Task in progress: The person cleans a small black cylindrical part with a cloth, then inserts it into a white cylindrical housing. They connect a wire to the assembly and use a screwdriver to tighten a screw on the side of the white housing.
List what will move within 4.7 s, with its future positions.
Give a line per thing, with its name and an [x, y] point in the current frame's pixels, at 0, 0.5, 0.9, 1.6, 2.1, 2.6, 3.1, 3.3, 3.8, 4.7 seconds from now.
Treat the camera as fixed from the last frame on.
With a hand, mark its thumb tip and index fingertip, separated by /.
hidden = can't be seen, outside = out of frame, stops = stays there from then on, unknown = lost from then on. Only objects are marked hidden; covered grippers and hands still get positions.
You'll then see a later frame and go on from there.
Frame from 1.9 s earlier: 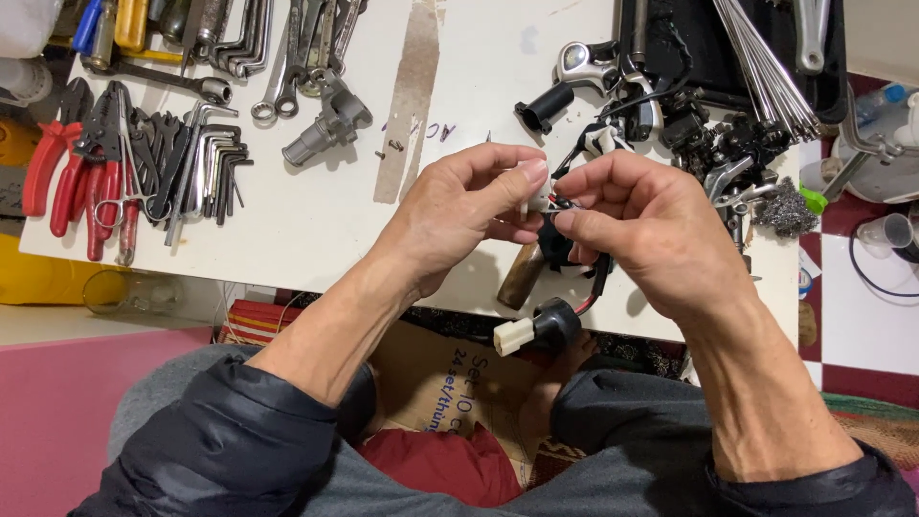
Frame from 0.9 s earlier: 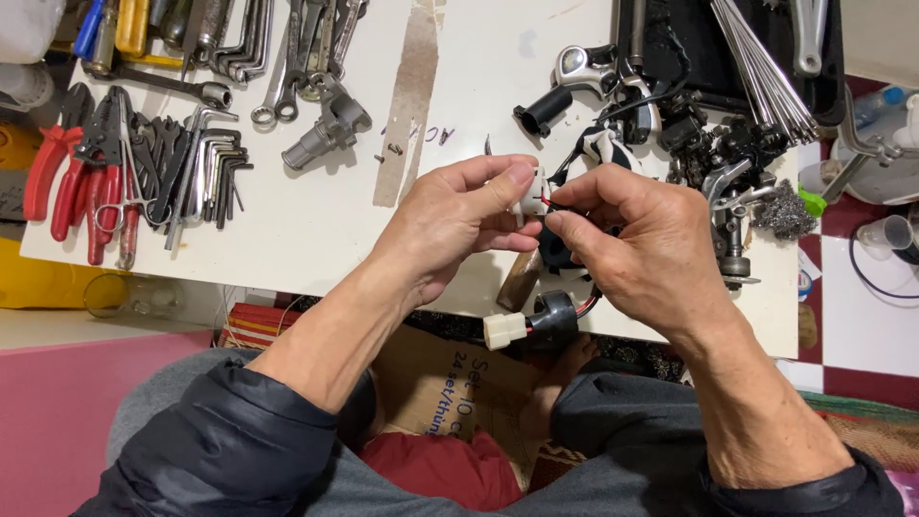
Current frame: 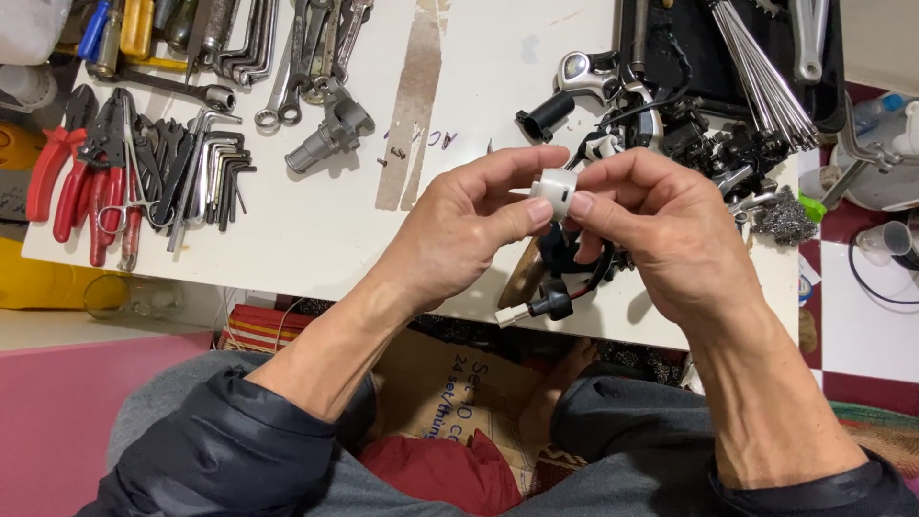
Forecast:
white cylindrical switch housing with wire harness: [554, 194] [570, 208] [563, 202] [546, 204] [550, 215] [547, 207] [532, 222] [529, 218] [538, 206] [537, 185]
left hand: [548, 211]/[565, 154] [562, 226]/[582, 167] [553, 220]/[580, 160] [544, 213]/[563, 170] [554, 231]/[571, 188] [552, 235]/[565, 163] [539, 195]/[553, 192] [526, 192]/[559, 177] [533, 181]/[553, 167] [520, 165]/[548, 150]
right hand: [570, 202]/[574, 188] [587, 217]/[594, 199] [576, 209]/[589, 188] [556, 211]/[567, 194] [561, 219]/[577, 205] [559, 222]/[567, 195] [541, 232]/[553, 207] [543, 224]/[568, 193] [572, 186]/[638, 168] [604, 181]/[633, 143]

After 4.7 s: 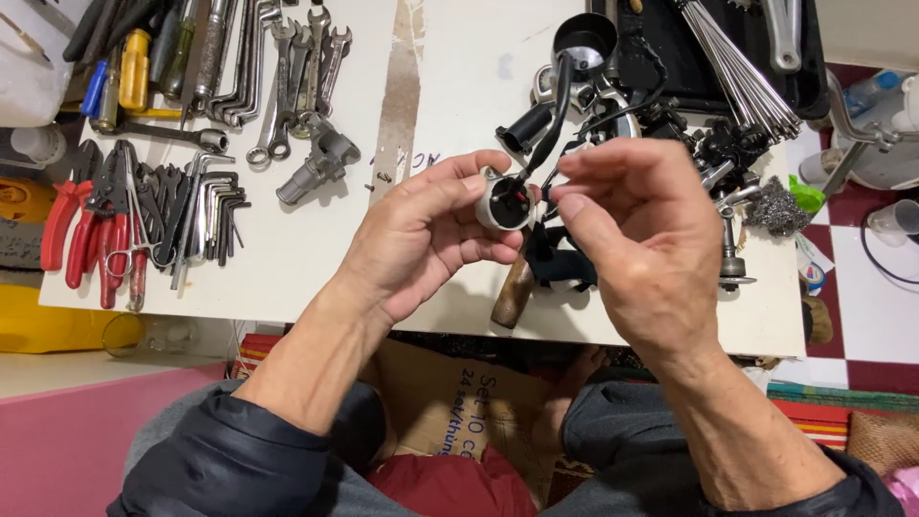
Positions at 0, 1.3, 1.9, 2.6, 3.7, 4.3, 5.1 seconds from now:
white cylindrical switch housing with wire harness: [504, 203] [526, 218] [517, 211] [511, 203] [514, 205] [511, 217] [497, 211]
left hand: [484, 186]/[513, 168] [510, 207]/[542, 183] [501, 201]/[526, 178] [493, 191]/[515, 175] [494, 206]/[512, 182] [492, 203]/[518, 185] [484, 196]/[508, 180]
right hand: [563, 196]/[585, 158] [527, 236]/[527, 184] [523, 222]/[537, 182] [536, 201]/[535, 183] [543, 197]/[538, 220] [544, 215]/[540, 184] [540, 193]/[549, 187]

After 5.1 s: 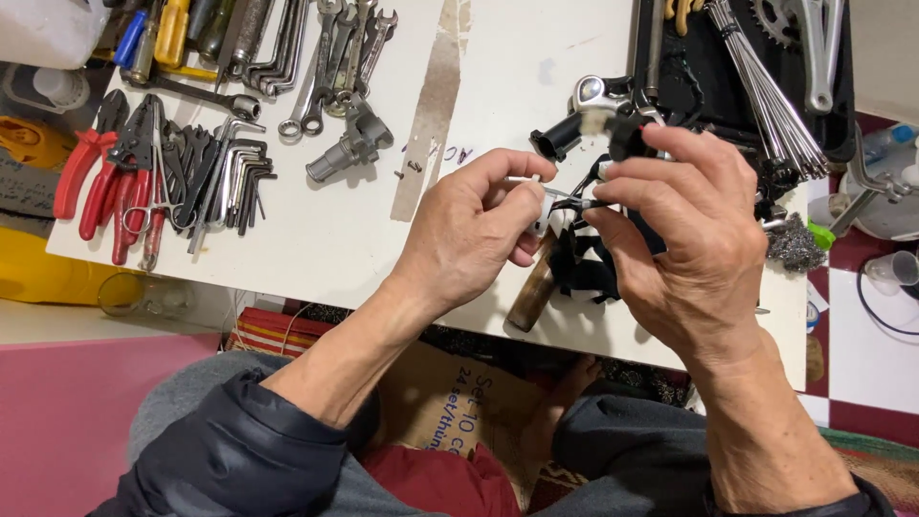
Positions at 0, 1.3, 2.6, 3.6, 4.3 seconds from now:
white cylindrical switch housing with wire harness: [544, 211] [548, 225] [546, 226] [546, 240] [559, 213]
left hand: [534, 195]/[558, 182] [544, 198]/[561, 196] [542, 208]/[563, 197] [539, 222]/[558, 212] [517, 189]/[521, 178]
right hand: [591, 199]/[602, 194] [588, 212]/[596, 208] [572, 215]/[581, 216] [577, 218]/[573, 226] [591, 205]/[594, 199]

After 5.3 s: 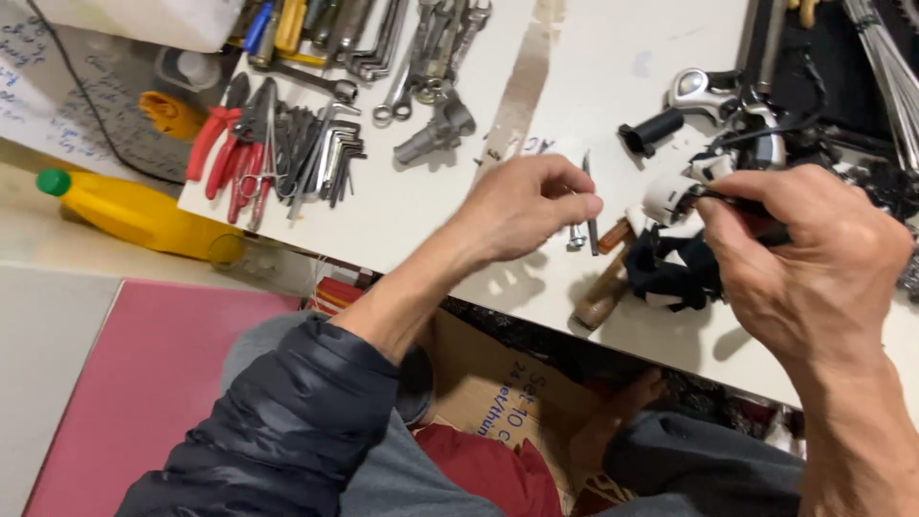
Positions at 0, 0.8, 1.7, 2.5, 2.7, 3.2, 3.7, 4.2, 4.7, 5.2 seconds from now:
white cylindrical switch housing with wire harness: [669, 198] [663, 197] [640, 200] [602, 179] [609, 184] [609, 177] [611, 176] [605, 188] [583, 172] [629, 200]
left hand: [592, 199]/[585, 190] [429, 162]/[425, 144] [639, 197]/[648, 166] [607, 158]/[629, 162] [613, 170]/[636, 151] [613, 197]/[638, 142] [614, 204]/[643, 144] [606, 219]/[642, 166] [593, 197]/[609, 146] [634, 219]/[640, 174]
right hand: [708, 189]/[713, 179] [697, 189]/[702, 180] [664, 194]/[667, 184] [664, 251]/[711, 171] [679, 255]/[697, 216] [702, 237]/[716, 180] [715, 213]/[762, 158] [719, 202]/[756, 154] [671, 218]/[693, 184] [657, 199]/[657, 198]

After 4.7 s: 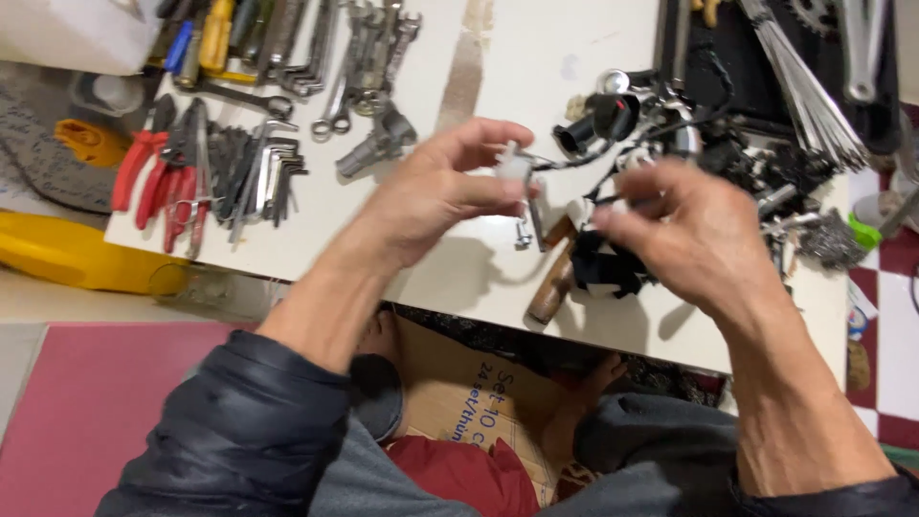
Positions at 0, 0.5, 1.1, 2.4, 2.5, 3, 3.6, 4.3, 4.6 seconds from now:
white cylindrical switch housing with wire harness: [514, 172] [560, 196] [568, 197] [568, 198] [571, 196] [567, 195] [572, 180] [582, 181] [594, 177]
grey metal lock body: [378, 144] [378, 144] [378, 144] [378, 144] [379, 142] [385, 130] [451, 90] [464, 130] [464, 176]
left hand: [524, 196]/[536, 146] [565, 213]/[567, 171] [572, 203]/[576, 176] [484, 134]/[485, 125] [434, 121]/[435, 106] [372, 176]/[373, 154] [436, 133]/[429, 110] [453, 167]/[434, 159] [433, 203]/[428, 194]
right hand: [599, 210]/[618, 177] [584, 193]/[585, 192] [601, 179]/[602, 178] [591, 173]/[597, 165] [595, 170]/[602, 164] [590, 166]/[598, 161] [596, 155]/[602, 148] [614, 154]/[617, 153] [631, 150]/[633, 146]

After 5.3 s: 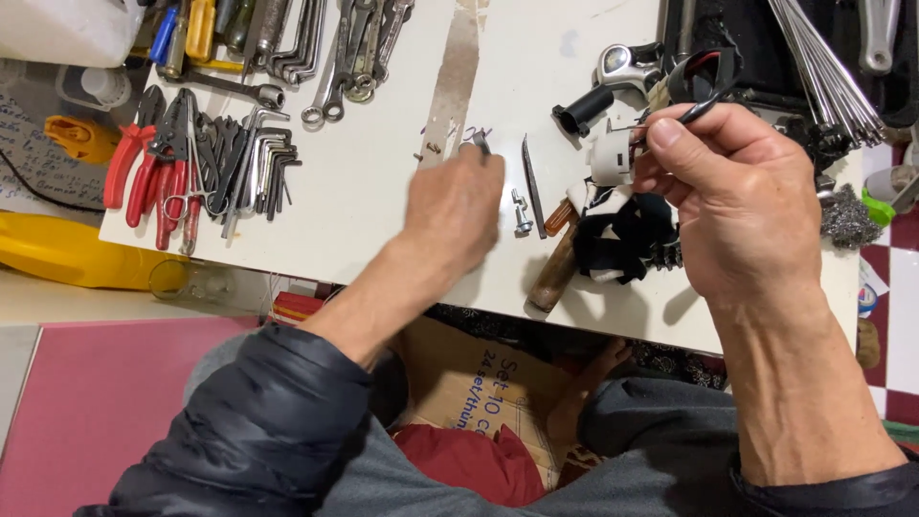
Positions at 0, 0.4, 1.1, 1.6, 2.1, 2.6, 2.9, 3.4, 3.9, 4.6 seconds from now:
white cylindrical switch housing with wire harness: [613, 157] [625, 155] [682, 143] [679, 151] [674, 154] [655, 157] [656, 157] [659, 158] [661, 155] [686, 147]
grey metal lock body: [478, 145] [461, 177] hidden hidden hidden hidden hidden hidden hidden hidden
small metal shaft pin: [521, 214] [533, 195] [576, 128] [604, 150] [609, 159] [606, 164] [606, 168] [609, 172] [613, 165] [626, 160]
left hand: [470, 205]/[484, 189] [549, 237]/[522, 216] [543, 127]/[572, 124] [560, 143]/[595, 140] [569, 152]/[603, 145] [579, 174]/[600, 154] [581, 175]/[599, 164] [589, 179]/[602, 165] [594, 173]/[615, 161] [590, 167]/[609, 158]
right hand: [650, 127]/[654, 123] [668, 127]/[669, 122] [729, 128]/[700, 111] [716, 130]/[722, 132] [704, 138]/[737, 156] [690, 142]/[690, 130] [692, 137]/[695, 130] [696, 130]/[690, 134] [693, 130]/[701, 132] [716, 125]/[725, 136]

